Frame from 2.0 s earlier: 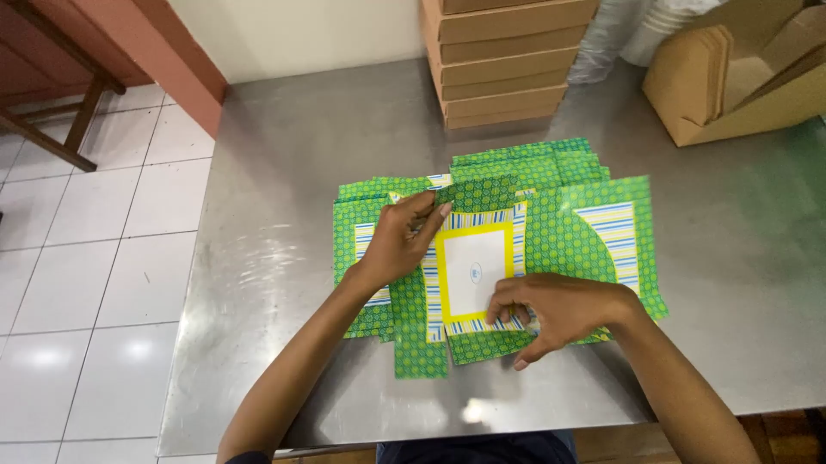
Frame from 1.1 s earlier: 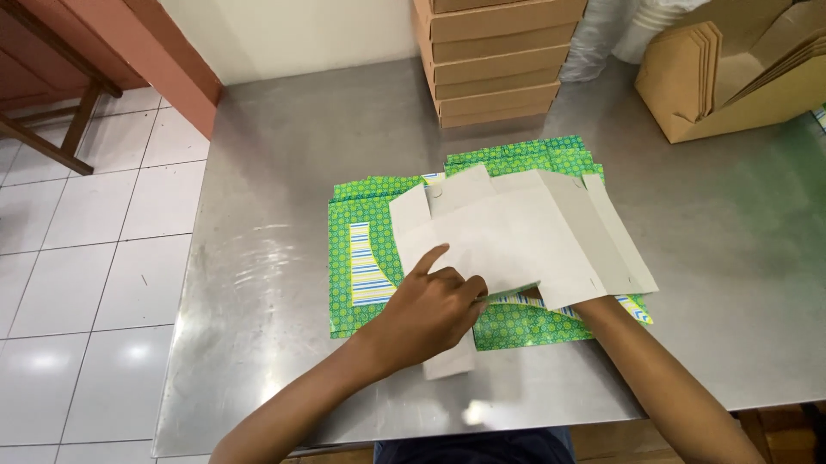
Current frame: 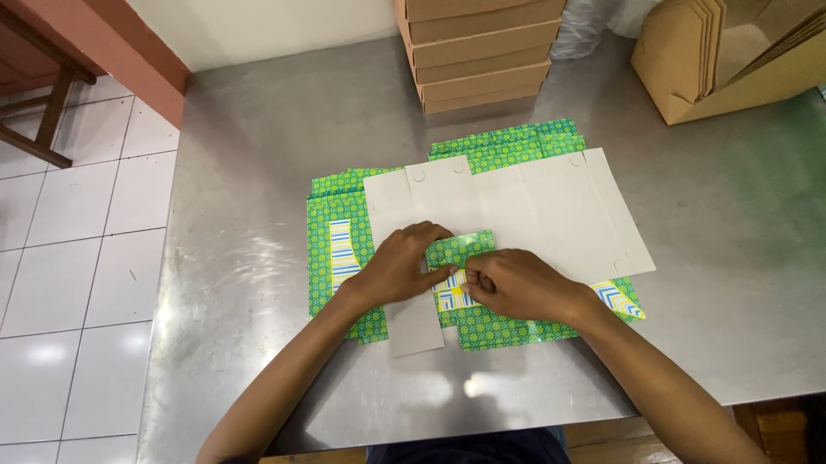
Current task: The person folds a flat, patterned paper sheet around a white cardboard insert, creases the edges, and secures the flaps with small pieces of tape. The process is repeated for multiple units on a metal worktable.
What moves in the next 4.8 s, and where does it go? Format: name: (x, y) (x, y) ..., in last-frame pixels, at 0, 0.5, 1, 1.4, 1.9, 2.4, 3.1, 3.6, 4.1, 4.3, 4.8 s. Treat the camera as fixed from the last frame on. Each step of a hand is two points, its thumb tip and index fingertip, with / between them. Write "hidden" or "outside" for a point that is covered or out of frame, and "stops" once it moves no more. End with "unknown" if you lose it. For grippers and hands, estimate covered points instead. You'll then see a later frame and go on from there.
green patterned box blank with white back: (497, 226) (494, 237) (510, 243) (513, 241) (512, 241) (511, 241) (533, 238) stops
left hand: (450, 268)/(454, 240) (455, 324)/(474, 310) (436, 318)/(452, 295) (409, 266)/(395, 209) (421, 265)/(397, 205) (419, 271)/(400, 200) (473, 274)/(463, 218) (470, 278)/(464, 223) (466, 274)/(462, 224) (446, 241)/(438, 203) (478, 305)/(447, 248)
right hand: (471, 288)/(481, 296) (493, 229)/(496, 239) (461, 295)/(464, 221) (463, 304)/(465, 222) (455, 297)/(455, 226) (453, 294)/(453, 226) (503, 284)/(466, 214) (484, 295)/(458, 218) (474, 258)/(461, 222) (467, 268)/(460, 221) (468, 264)/(460, 218)

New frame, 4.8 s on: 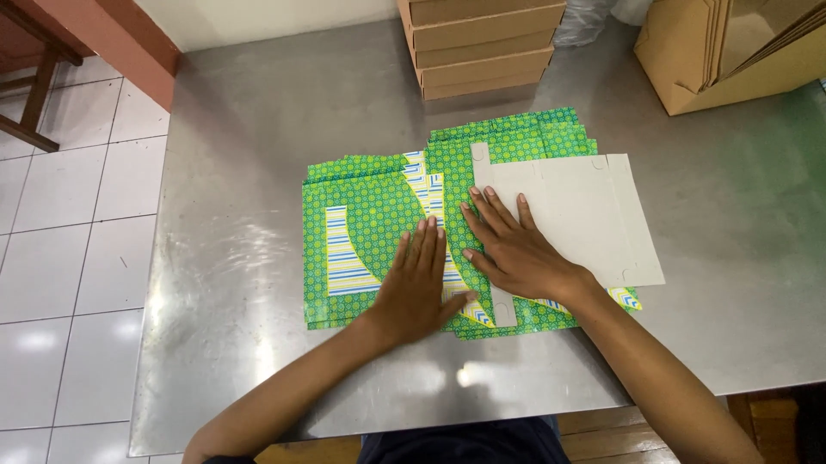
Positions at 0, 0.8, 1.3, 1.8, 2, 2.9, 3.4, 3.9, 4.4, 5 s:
left hand: (476, 294)/(445, 237) (452, 269)/(440, 227) (430, 190)/(414, 156) (436, 233)/(419, 194) (439, 259)/(423, 219) (434, 216)/(413, 181) (430, 192)/(404, 161) (435, 242)/(415, 205) (438, 255)/(420, 216) (484, 231)/(436, 178)
right hand: (466, 253)/(458, 207) (456, 249)/(456, 203) (456, 249)/(457, 204) (457, 249)/(458, 204) (457, 248)/(458, 203) (457, 250)/(457, 205) (457, 250)/(457, 206) (457, 249)/(457, 205) (457, 251)/(457, 205) (495, 214)/(481, 203)

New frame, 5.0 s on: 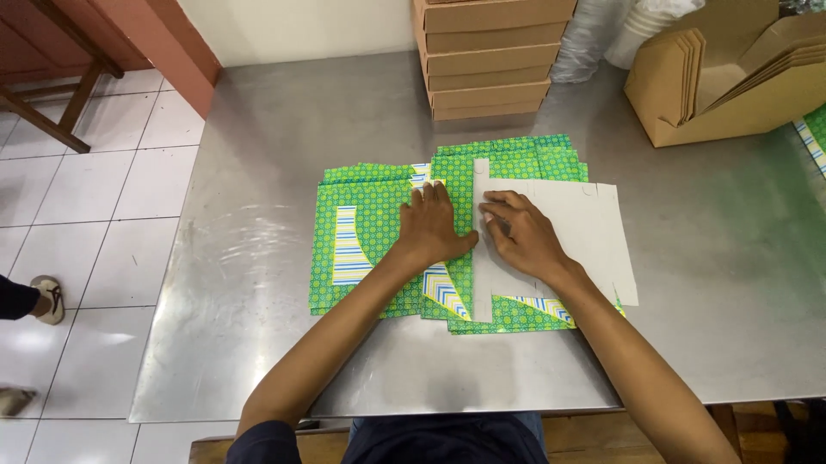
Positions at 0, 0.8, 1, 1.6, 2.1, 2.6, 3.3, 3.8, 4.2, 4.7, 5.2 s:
green patterned box blank with white back: (519, 240) (552, 182) (561, 172) (519, 202) (500, 236) (516, 237) (529, 249) stops
left hand: (479, 237)/(438, 188) (440, 181)/(467, 157) (441, 187)/(471, 178) (394, 209)/(421, 216) (406, 241)/(406, 252) (441, 275)/(473, 230) (439, 203)/(412, 173) (442, 215)/(421, 184) (445, 253)/(426, 217) (451, 302)/(428, 251) (446, 244)/(431, 202)
right hand: (489, 219)/(478, 210) (500, 218)/(494, 218) (527, 190)/(533, 211) (480, 250)/(493, 248) (480, 360)/(442, 333) (480, 213)/(471, 183) (460, 241)/(458, 205) stops

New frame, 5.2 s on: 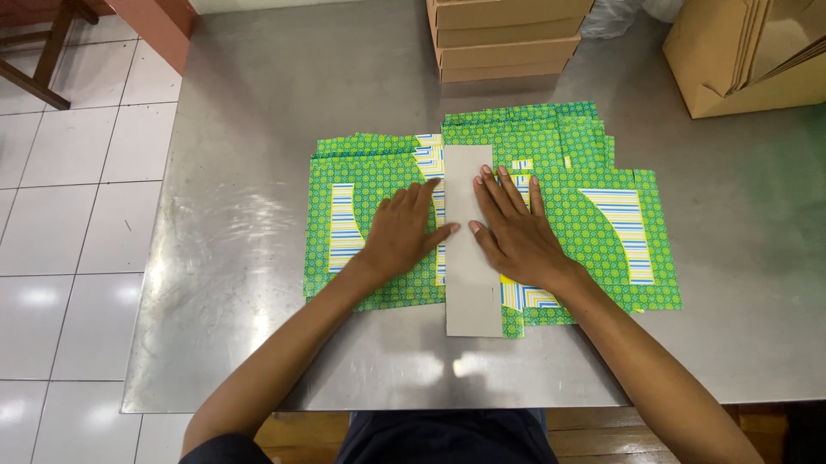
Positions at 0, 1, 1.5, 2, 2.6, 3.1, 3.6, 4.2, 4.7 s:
green patterned box blank with white back: (547, 240) (546, 240) (547, 241) (548, 243) (547, 240) (547, 238) (502, 195) (536, 204) (489, 203)
left hand: (454, 228)/(438, 180) (444, 227)/(437, 181) (443, 265)/(434, 201) (441, 243)/(435, 193) (488, 213)/(454, 154) (494, 222)/(452, 166) (419, 157)/(434, 94) (432, 181)/(449, 183) (401, 222)/(399, 226)
right hand: (471, 225)/(474, 184) (470, 225)/(472, 183) (471, 226)/(473, 183) (471, 225)/(473, 184) (510, 202)/(494, 182) (502, 205)/(479, 172) (475, 235)/(462, 224) (504, 222)/(514, 219) (565, 183)/(559, 189)

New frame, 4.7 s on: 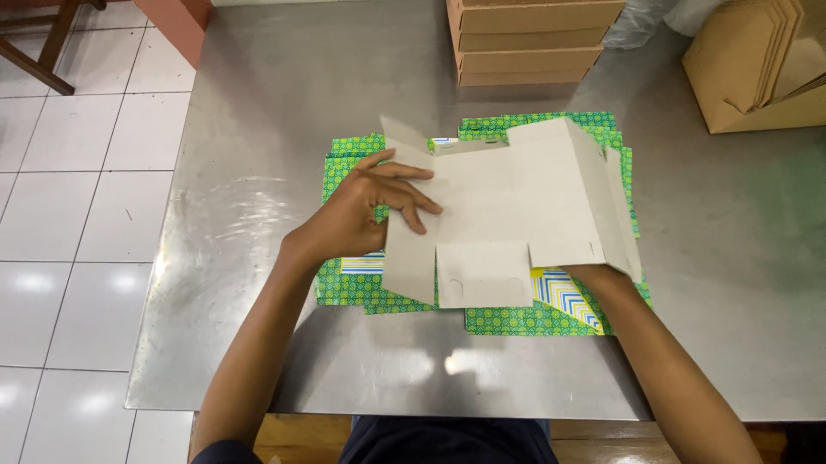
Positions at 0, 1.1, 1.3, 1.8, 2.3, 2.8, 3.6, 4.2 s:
green patterned box blank with white back: (510, 213) (481, 218) (478, 215) (485, 226) (496, 228) (505, 224) (508, 227) (509, 231)
left hand: (422, 229)/(421, 233) (339, 227)/(368, 187) (352, 223)/(365, 175) (417, 257)/(410, 177) (439, 266)/(437, 191) (454, 285)/(461, 218) (462, 294)/(471, 232) (470, 285)/(466, 227)
right hand: (585, 195)/(577, 200) (586, 179)/(593, 143) (505, 231)/(494, 201) (467, 258)/(455, 225) (494, 251)/(478, 202) (560, 208)/(557, 160) (581, 184)/(586, 142) (482, 241)/(477, 200)

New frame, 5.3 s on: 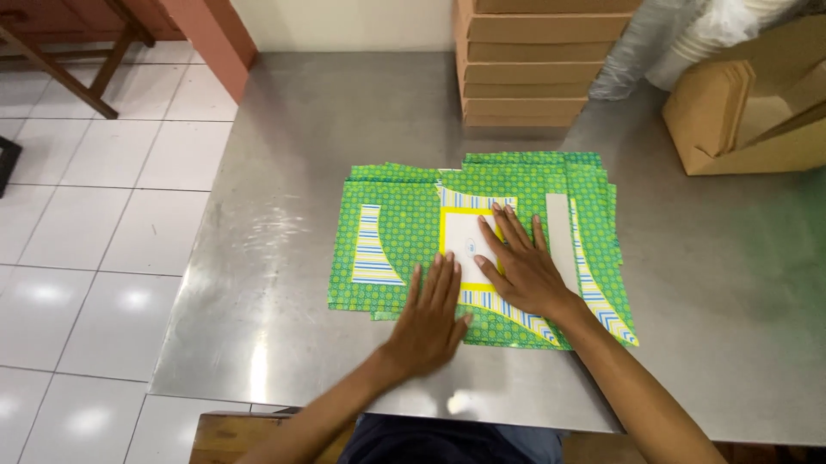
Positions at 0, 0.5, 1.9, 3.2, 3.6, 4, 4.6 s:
green patterned box blank with white back: (506, 255) (506, 254) (499, 251) (511, 252) (503, 251) (471, 245) (457, 253)
left hand: (473, 316)/(461, 268) (464, 296)/(456, 257) (473, 287)/(457, 238) (508, 328)/(511, 311) (420, 286)/(437, 285) (356, 300)/(361, 292) (408, 351)/(372, 303)
right hand: (477, 259)/(476, 221) (475, 260)/(478, 223) (493, 244)/(494, 215) (560, 208)/(553, 201) (556, 224)/(566, 204) (548, 232)/(576, 209) (548, 236)/(576, 213)

